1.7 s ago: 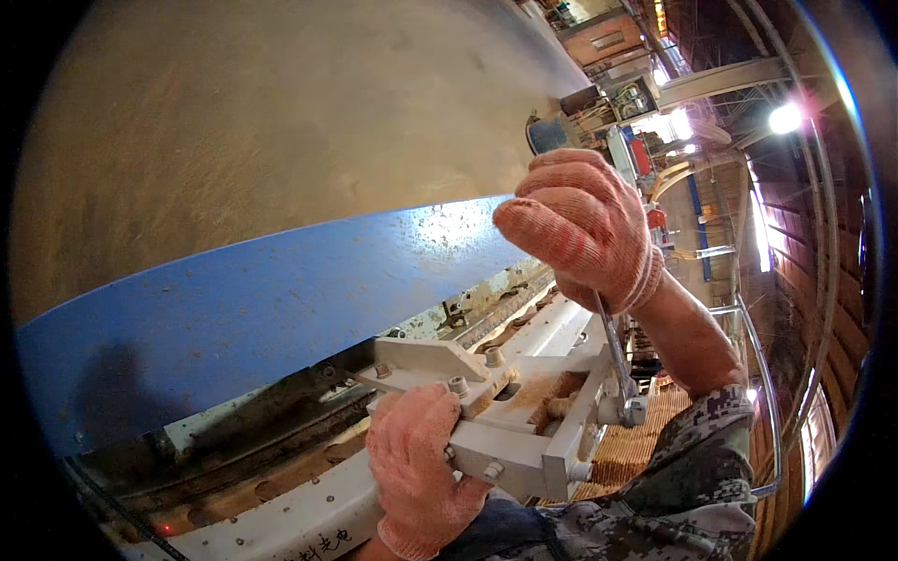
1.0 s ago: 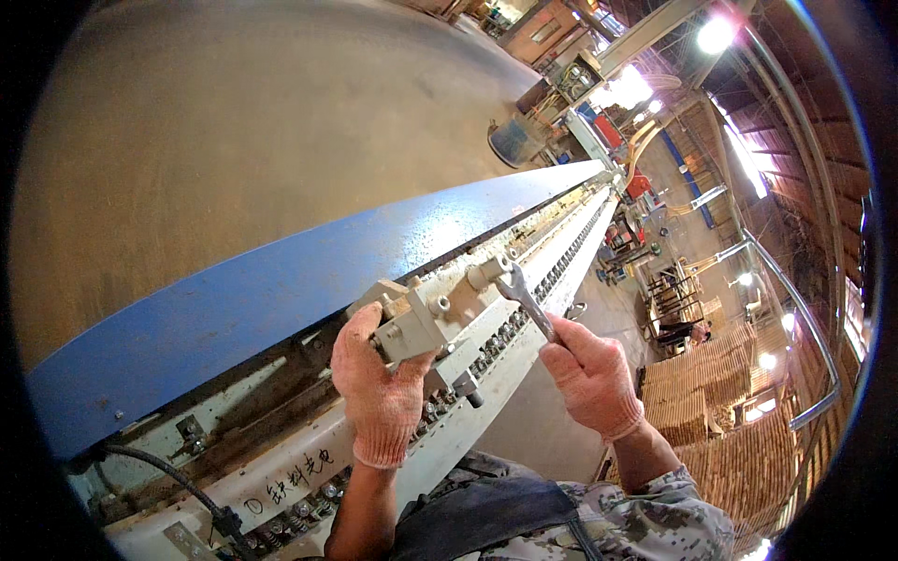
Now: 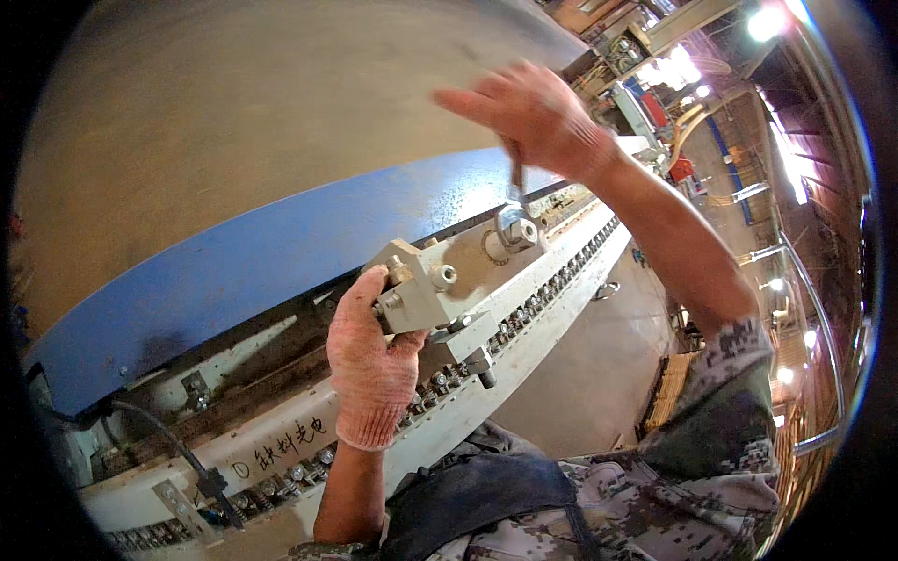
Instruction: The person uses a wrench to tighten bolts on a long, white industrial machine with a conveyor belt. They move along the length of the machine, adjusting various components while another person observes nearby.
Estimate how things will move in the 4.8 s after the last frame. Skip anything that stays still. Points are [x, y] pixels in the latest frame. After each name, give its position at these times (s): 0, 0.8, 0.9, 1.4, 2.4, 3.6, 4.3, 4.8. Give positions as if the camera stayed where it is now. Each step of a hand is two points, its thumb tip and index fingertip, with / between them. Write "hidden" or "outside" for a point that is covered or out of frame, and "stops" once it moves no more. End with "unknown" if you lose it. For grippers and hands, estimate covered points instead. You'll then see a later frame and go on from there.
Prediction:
silver open-end wrench: [516, 175] [580, 264] [577, 255] [587, 172] [557, 271] [565, 251] [568, 136] [569, 173]
left hand: [423, 316]/[391, 272] [457, 304]/[409, 268] [454, 304]/[407, 274] [454, 282]/[412, 262] [437, 297]/[390, 283] [447, 295]/[406, 277] [454, 273]/[411, 249] [440, 295]/[396, 279]
right hand: [488, 126]/[443, 105] [588, 308]/[582, 269] [579, 312]/[575, 265] [592, 194]/[575, 158] [563, 317]/[562, 280] [544, 318]/[528, 308] [568, 138]/[549, 113] [470, 40]/[445, 14]

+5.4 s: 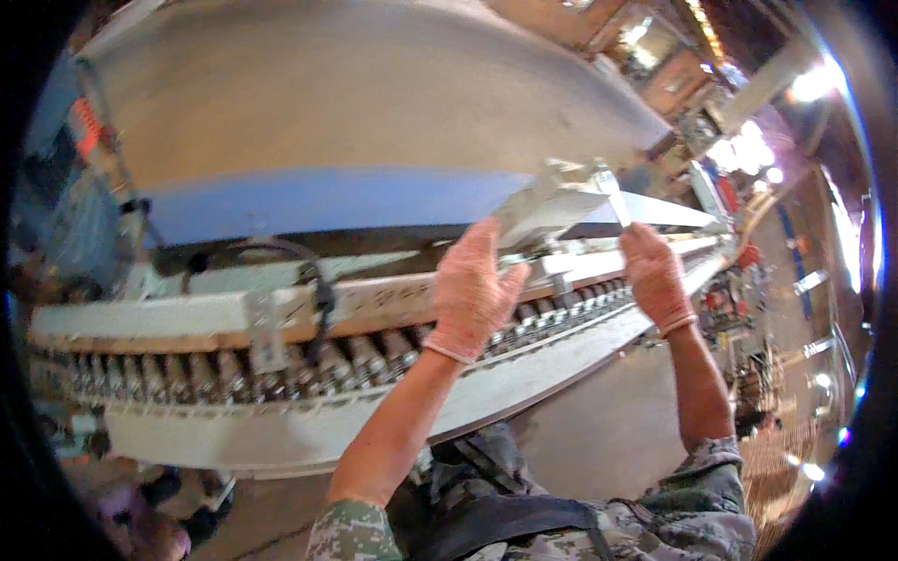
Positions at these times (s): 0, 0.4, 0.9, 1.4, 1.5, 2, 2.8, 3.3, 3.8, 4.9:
silver open-end wrench: [619, 208] [615, 194] [615, 187] [630, 195] [632, 193] [624, 203] [606, 226] [598, 207] [602, 201] [627, 202]
left hand: [524, 264]/[494, 226] [318, 400]/[297, 375] [128, 382]/[110, 374] [115, 332]/[111, 329] [109, 331]/[100, 329] [132, 343]/[125, 346] [89, 327]/[98, 318] [89, 327]/[102, 318] [92, 331]/[105, 322] [96, 311]/[106, 296]
right hand: [624, 255]/[622, 244] [620, 222]/[612, 221] [613, 210]/[610, 219] [632, 218]/[633, 198] [636, 217]/[634, 196] [616, 140]/[610, 131] [608, 255]/[606, 264] [586, 259]/[586, 256] [597, 243]/[595, 240] [621, 166]/[600, 138]

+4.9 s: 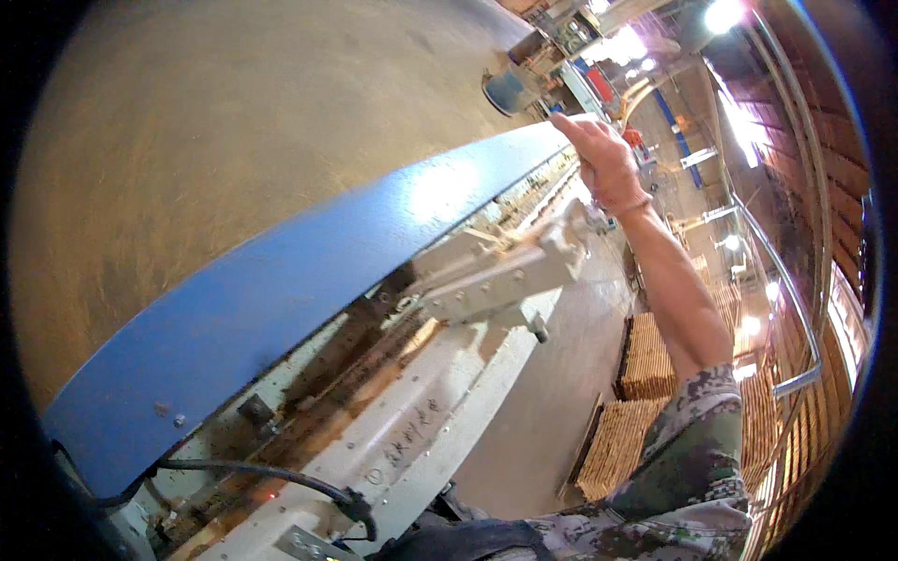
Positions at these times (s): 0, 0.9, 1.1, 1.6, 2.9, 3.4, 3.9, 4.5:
silver open-end wrench: [591, 199] [567, 217] [596, 206] hidden [576, 205] [587, 158] [571, 115] [567, 215]
right hand: [578, 152]/[555, 120] [580, 260]/[575, 235] [602, 235]/[594, 223] [577, 113]/[560, 92] [573, 250]/[573, 249] [601, 184]/[592, 159] [595, 138]/[585, 116] [568, 262]/[569, 258]

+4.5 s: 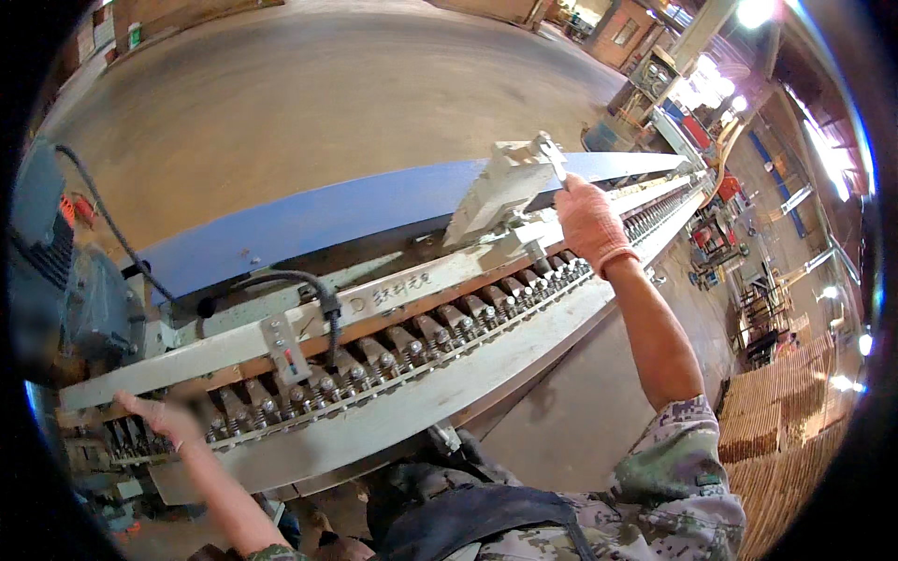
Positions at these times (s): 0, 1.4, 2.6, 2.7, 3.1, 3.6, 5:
silver open-end wrench: [558, 171] hidden [558, 251] [558, 256] [565, 248] hidden [571, 162]
left hand: [120, 392]/[125, 377] [119, 401]/[129, 384] [177, 378]/[158, 383] [183, 380]/[160, 376] [200, 375]/[168, 376] [195, 394]/[168, 386] [244, 368]/[222, 328]
right hand: [561, 206]/[565, 207] [557, 94]/[547, 81] [553, 283]/[540, 274] [552, 292]/[542, 284] [543, 322]/[533, 313] [539, 342]/[532, 326] [571, 196]/[567, 174]

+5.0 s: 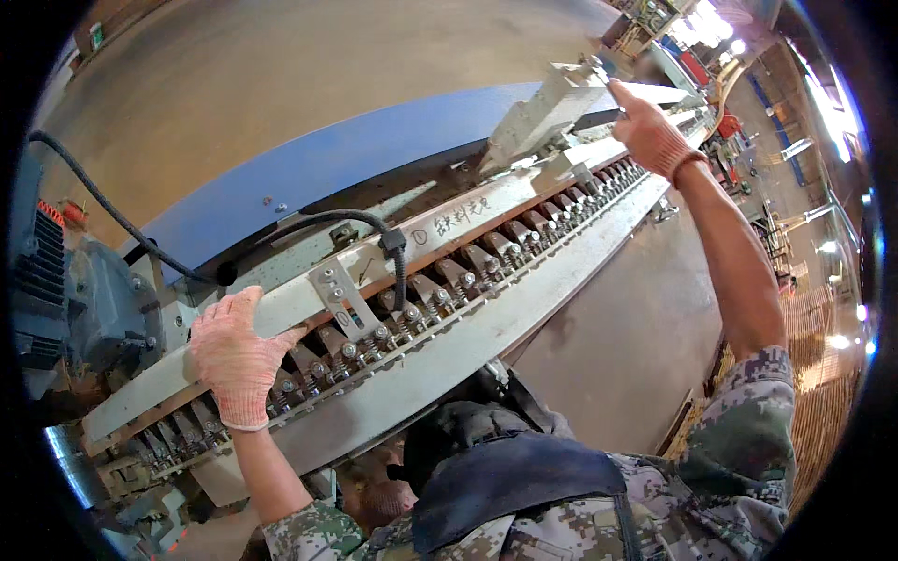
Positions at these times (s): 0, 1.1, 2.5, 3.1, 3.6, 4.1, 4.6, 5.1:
silver open-end wrench: [610, 87] [605, 101] [626, 106] [606, 101] [610, 84] [603, 66] [560, 35] [606, 72]
left hand: [288, 333]/[256, 293] [281, 345]/[247, 307] [300, 315]/[264, 294] [283, 337]/[248, 304] [279, 339]/[249, 297] [270, 326]/[253, 296] [257, 331]/[243, 299] [304, 339]/[267, 344]
right hand: [619, 120]/[612, 98] [618, 111]/[618, 114] [638, 137]/[634, 126] [623, 119]/[628, 121] [623, 96]/[622, 91] [616, 66]/[604, 44] outside [617, 92]/[616, 100]

